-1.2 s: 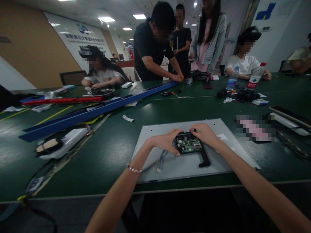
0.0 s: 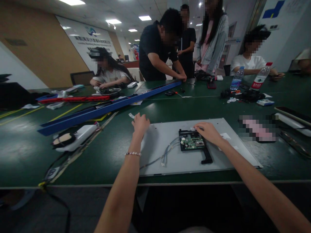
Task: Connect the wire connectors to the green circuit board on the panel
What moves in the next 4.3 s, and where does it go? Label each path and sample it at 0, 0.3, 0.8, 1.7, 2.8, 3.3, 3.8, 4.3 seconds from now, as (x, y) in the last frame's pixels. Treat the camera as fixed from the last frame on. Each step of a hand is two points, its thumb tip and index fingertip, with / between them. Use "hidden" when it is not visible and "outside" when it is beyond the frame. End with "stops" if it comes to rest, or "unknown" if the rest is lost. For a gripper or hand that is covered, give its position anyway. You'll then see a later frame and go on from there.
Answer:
white tape strip: (132, 116) (132, 117) hidden hidden (175, 143) (170, 143) (173, 144) (173, 145)
gray wires with white connectors: (165, 153) (165, 153) (165, 153) (165, 153) (171, 145) (172, 145) (174, 144) (175, 141)
left hand: (150, 119)/(149, 116) (144, 122)/(143, 120) (142, 118)/(142, 115) (180, 135)/(187, 124) (172, 147)/(175, 144) (172, 149)/(173, 146) (175, 150)/(174, 143) (175, 149)/(172, 139)
right hand: (196, 128)/(193, 130) (196, 128)/(193, 130) (197, 126)/(194, 128) (188, 137)/(183, 134) (180, 149)/(178, 152) (180, 152)/(179, 154) (182, 152)/(179, 152) (222, 141)/(216, 129)

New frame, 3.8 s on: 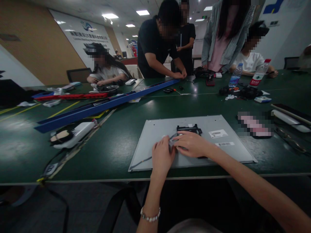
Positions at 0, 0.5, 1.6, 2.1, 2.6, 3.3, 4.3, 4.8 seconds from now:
gray metal display panel: (188, 142) (188, 142) (174, 140) (154, 136) (145, 135) stops
green circuit board in black bracket: (190, 132) (190, 132) (190, 132) (190, 132) (190, 132) (142, 131) (137, 123) (139, 121)
white tape strip: (170, 140) (170, 141) (123, 135) (123, 135) (123, 135) (123, 135) (123, 135) (120, 121)
gray wires with white connectors: (171, 140) (172, 138) (110, 138) stops
left hand: (172, 147)/(171, 139) (172, 146)/(169, 136) (164, 145)/(167, 141) (165, 146)/(168, 142) (166, 146)/(169, 142) (151, 140)/(146, 129) (138, 122)/(133, 119) (116, 122)/(118, 124)
right hand: (179, 148)/(176, 148) (218, 138)/(213, 126) (206, 142)/(201, 130) (181, 138)/(181, 128) (171, 137)/(172, 127) (168, 136)/(169, 128) stops

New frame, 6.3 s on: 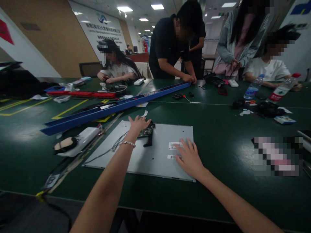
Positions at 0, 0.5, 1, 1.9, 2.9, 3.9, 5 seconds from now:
gray metal display panel: (149, 148) (149, 148) (149, 148) (162, 148) (187, 150) (198, 155) (198, 155)
green circuit board in black bracket: (145, 131) (145, 131) (145, 131) (145, 131) (145, 131) (185, 135) (198, 149)
left hand: (151, 120)/(147, 118) (135, 130)/(137, 125) (126, 138)/(126, 135) (124, 139)/(120, 134) unknown
right hand: (176, 156)/(175, 145) (178, 157)/(176, 147) (182, 159)/(182, 147) (215, 140)/(210, 131) (231, 133)/(233, 127) (192, 140)/(191, 136) (204, 156)/(204, 153)

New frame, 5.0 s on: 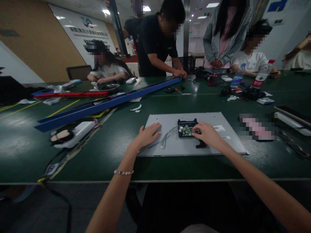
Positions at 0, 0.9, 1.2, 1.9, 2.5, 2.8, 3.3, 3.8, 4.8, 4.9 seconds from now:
short white tape piece: (138, 111) (138, 111) (138, 111) hidden hidden hidden (188, 117) (188, 120) (188, 119) (190, 118)
left hand: (160, 133)/(162, 125) (159, 133)/(161, 127) (152, 123)/(154, 121) (144, 114)/(143, 114) (181, 118)/(188, 112) (188, 124)/(193, 116) (186, 123)/(189, 115) (184, 125)/(186, 122) (181, 121)/(183, 119) (177, 118)/(179, 116)
right hand: (193, 134)/(193, 132) (198, 123)/(195, 120) (198, 125)/(195, 120) (198, 125)/(195, 119) (197, 123)/(194, 116) (194, 124)/(190, 122) (190, 122)/(188, 122) (193, 122)/(190, 122) stops

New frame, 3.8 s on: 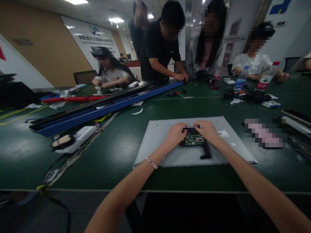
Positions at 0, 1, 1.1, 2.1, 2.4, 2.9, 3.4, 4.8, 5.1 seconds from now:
white tape strip: (138, 113) (138, 113) (138, 113) (134, 113) hidden hidden hidden (170, 141) (173, 144)
left hand: (186, 130)/(188, 127) (182, 126)/(185, 124) (178, 123)/(181, 121) (151, 111)/(144, 110) (148, 111)/(146, 107) (171, 125)/(176, 113) (177, 135)/(184, 124) (171, 143)/(172, 140) (170, 141)/(171, 139)
right hand: (196, 127)/(193, 127) (196, 128)/(191, 126) (196, 127)/(191, 125) (200, 123)/(196, 120) (200, 123)/(195, 120) (190, 129)/(187, 123) (184, 136)/(182, 137) (176, 155)/(174, 152) (175, 166)/(174, 154)

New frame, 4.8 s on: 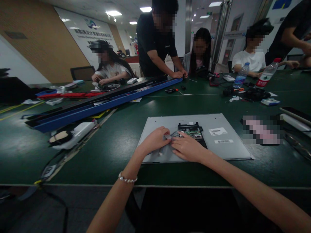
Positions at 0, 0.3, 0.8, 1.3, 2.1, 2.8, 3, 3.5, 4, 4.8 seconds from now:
gray metal display panel: (190, 138) (190, 138) (190, 138) (190, 138) (187, 138) (152, 136) (146, 136) (139, 135) (140, 133) (140, 133)
green circuit board in black bracket: (191, 133) (191, 133) (191, 133) (191, 133) (191, 133) (191, 133) (191, 133) (191, 133) (142, 127) (137, 122)
white tape strip: (168, 137) (170, 141) (172, 144) (169, 141) (122, 147) (122, 147) (122, 147) (122, 147) (122, 147) (112, 131)
gray wires with white connectors: (163, 146) (162, 147) (161, 150) (172, 141) (80, 160) stops
left hand: (169, 139)/(170, 136) (168, 137)/(169, 136) (170, 139)/(170, 136) (170, 141)/(170, 133) (184, 159)/(188, 150) (182, 157)/(183, 150) (182, 158)/(183, 150) (167, 150)/(168, 139) (152, 137)/(147, 124) (126, 133)/(124, 130)
right hand: (174, 152)/(172, 148) (173, 162)/(172, 150) (173, 178)/(172, 153) (201, 151)/(195, 139) (234, 150)/(229, 139) (185, 156)/(185, 140) (180, 156)/(177, 140) (171, 154)/(171, 139) stops

